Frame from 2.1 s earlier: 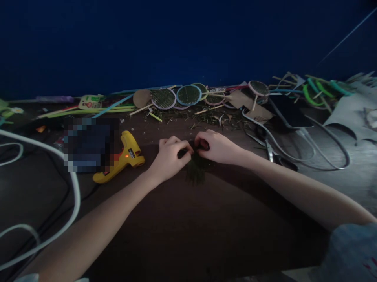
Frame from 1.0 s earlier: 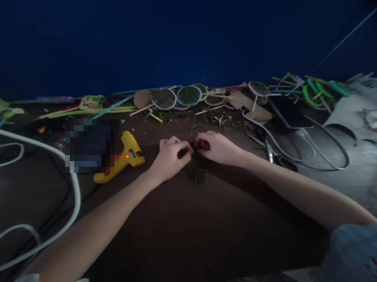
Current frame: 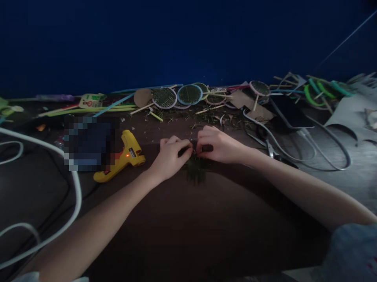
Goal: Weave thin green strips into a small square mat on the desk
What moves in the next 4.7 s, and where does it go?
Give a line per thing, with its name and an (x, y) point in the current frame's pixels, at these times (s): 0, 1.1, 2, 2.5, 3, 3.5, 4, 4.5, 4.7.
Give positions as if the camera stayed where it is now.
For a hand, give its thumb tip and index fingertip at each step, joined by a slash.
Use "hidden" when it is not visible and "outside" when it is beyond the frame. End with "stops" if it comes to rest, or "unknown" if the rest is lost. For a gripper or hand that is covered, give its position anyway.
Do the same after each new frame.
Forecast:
left hand: (191, 149)/(192, 152) (193, 156)/(197, 154) (193, 159)/(195, 154) (195, 158)/(196, 154) (194, 157)/(199, 157) (194, 156)/(198, 155) (191, 155)/(198, 153) (193, 154)/(198, 153) (190, 153)/(197, 153)
right hand: (198, 154)/(201, 155) (200, 137)/(206, 136) (205, 154)/(208, 154) (203, 152)/(209, 153) (203, 149)/(206, 150) (196, 143)/(197, 149) (205, 154)/(201, 145) (205, 149)/(203, 144) (206, 147)/(203, 144)

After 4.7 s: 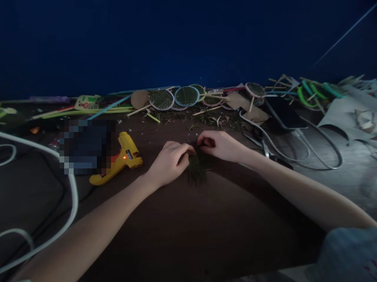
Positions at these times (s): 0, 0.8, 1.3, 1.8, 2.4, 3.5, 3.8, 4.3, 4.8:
left hand: (187, 155)/(194, 155) (181, 157)/(193, 155) (181, 157)/(192, 155) (181, 157)/(195, 147) (186, 157)/(197, 153) (185, 157)/(196, 156) (185, 157)/(195, 154) (183, 159)/(196, 148) (183, 162)/(197, 149)
right hand: (203, 148)/(200, 146) (203, 151)/(198, 148) (204, 149)/(200, 149) (205, 148)/(201, 147) (202, 143)/(199, 142) (201, 151)/(205, 151) (200, 152)/(205, 152) (207, 151)/(204, 147) (207, 154)/(209, 153)

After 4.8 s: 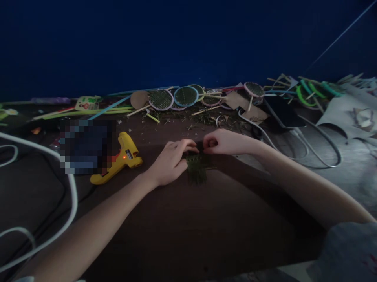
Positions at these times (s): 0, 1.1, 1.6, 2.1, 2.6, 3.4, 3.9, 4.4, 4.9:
left hand: (182, 161)/(196, 148) (188, 161)/(201, 155) (188, 160)/(200, 153) (187, 159)/(200, 153) (188, 159)/(199, 153) (195, 165)/(199, 154) stops
right hand: (206, 153)/(207, 153) (197, 146)/(201, 149) (196, 146)/(197, 147) (205, 147)/(200, 142) (204, 155)/(201, 145) (206, 148)/(202, 147) (204, 150)/(201, 147) (202, 148)/(202, 148) (200, 143)/(200, 144)

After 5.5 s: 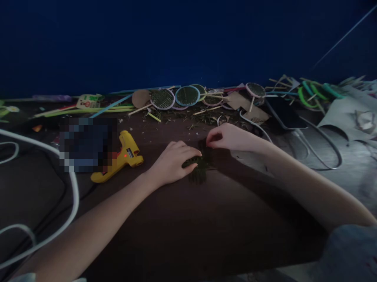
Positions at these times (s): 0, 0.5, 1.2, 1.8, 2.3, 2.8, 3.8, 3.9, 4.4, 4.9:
right hand: (211, 145)/(208, 147) (205, 149)/(208, 151) (201, 150)/(207, 147) (206, 156)/(208, 147) (208, 157)/(208, 149) (208, 159)/(208, 150) (207, 157)/(209, 150) (207, 158)/(209, 150) (207, 160)/(209, 150) (207, 155)/(207, 151)

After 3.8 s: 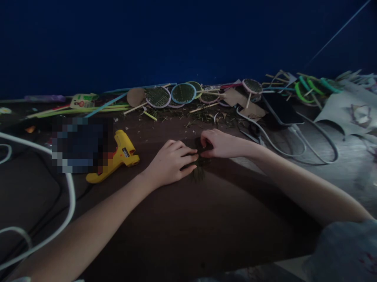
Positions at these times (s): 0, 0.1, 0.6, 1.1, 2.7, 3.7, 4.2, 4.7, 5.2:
woven green strip mat: (196, 164) (196, 165) (196, 164) (195, 165) (192, 162) (185, 165) stops
thin green strip: hidden hidden hidden hidden hidden (214, 120) (189, 148) (187, 152) (186, 153)
left hand: (195, 165)/(197, 158) (196, 166)/(198, 159) (196, 165)/(198, 158) (195, 166)/(198, 158) (198, 173)/(195, 168) (175, 135)/(182, 141) (183, 147)/(183, 152) (183, 151)/(181, 156) (184, 152)/(183, 157)
right hand: (203, 155)/(205, 148) (203, 156)/(206, 148) (203, 158)/(205, 148) (203, 153)/(203, 149) (258, 120)/(257, 121) (219, 121)/(217, 120) (196, 141)/(192, 141) (194, 150)/(193, 152) (190, 153)/(188, 155)

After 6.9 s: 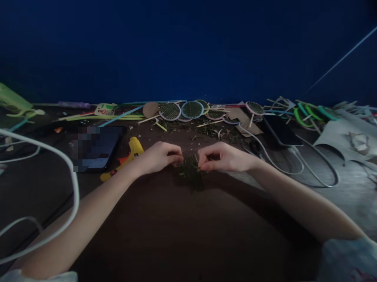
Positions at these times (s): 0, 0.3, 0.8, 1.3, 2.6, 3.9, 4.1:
thin green strip: hidden hidden hidden hidden (207, 180) (205, 146) (205, 145)
left hand: (183, 158)/(178, 165) (179, 149)/(179, 148) (177, 153)/(175, 149) (179, 151)/(174, 153) (186, 183)/(185, 180) (191, 174)/(199, 167) (190, 162)/(192, 153)
right hand: (201, 170)/(204, 171) (204, 150)/(205, 152) (206, 144)/(205, 145) (206, 152)/(205, 153) (220, 171)/(223, 173) (211, 142)/(213, 144) (212, 141)/(213, 143)

